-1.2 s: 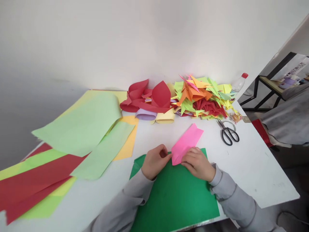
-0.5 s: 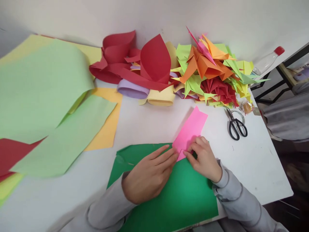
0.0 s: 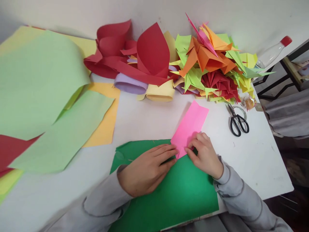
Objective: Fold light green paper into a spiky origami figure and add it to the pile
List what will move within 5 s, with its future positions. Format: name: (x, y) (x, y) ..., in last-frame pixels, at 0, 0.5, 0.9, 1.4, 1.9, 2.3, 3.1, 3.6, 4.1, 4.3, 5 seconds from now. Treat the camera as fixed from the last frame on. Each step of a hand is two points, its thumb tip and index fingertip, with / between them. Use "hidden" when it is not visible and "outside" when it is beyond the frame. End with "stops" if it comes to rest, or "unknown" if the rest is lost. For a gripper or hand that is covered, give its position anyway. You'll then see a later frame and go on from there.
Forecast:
folded pink paper strip: (190, 128) (190, 129) (190, 128) (190, 128) (190, 128) (196, 135) (191, 184) stops
left hand: (168, 167)/(179, 162) (168, 166)/(179, 162) (168, 164)/(180, 159) (169, 166)/(179, 161) (167, 167)/(180, 162) (173, 161)/(180, 153) (179, 159)/(179, 147) (178, 159)/(180, 147) (178, 159)/(181, 143) stops
right hand: (186, 147)/(189, 151) (186, 147)/(189, 151) (186, 147)/(189, 150) (186, 147)/(189, 150) (186, 146)/(188, 150) (182, 160)/(186, 166) (184, 158)/(181, 147) (187, 143)/(183, 142) (185, 150)/(180, 146) (186, 151)/(181, 148) (185, 153)/(181, 150)

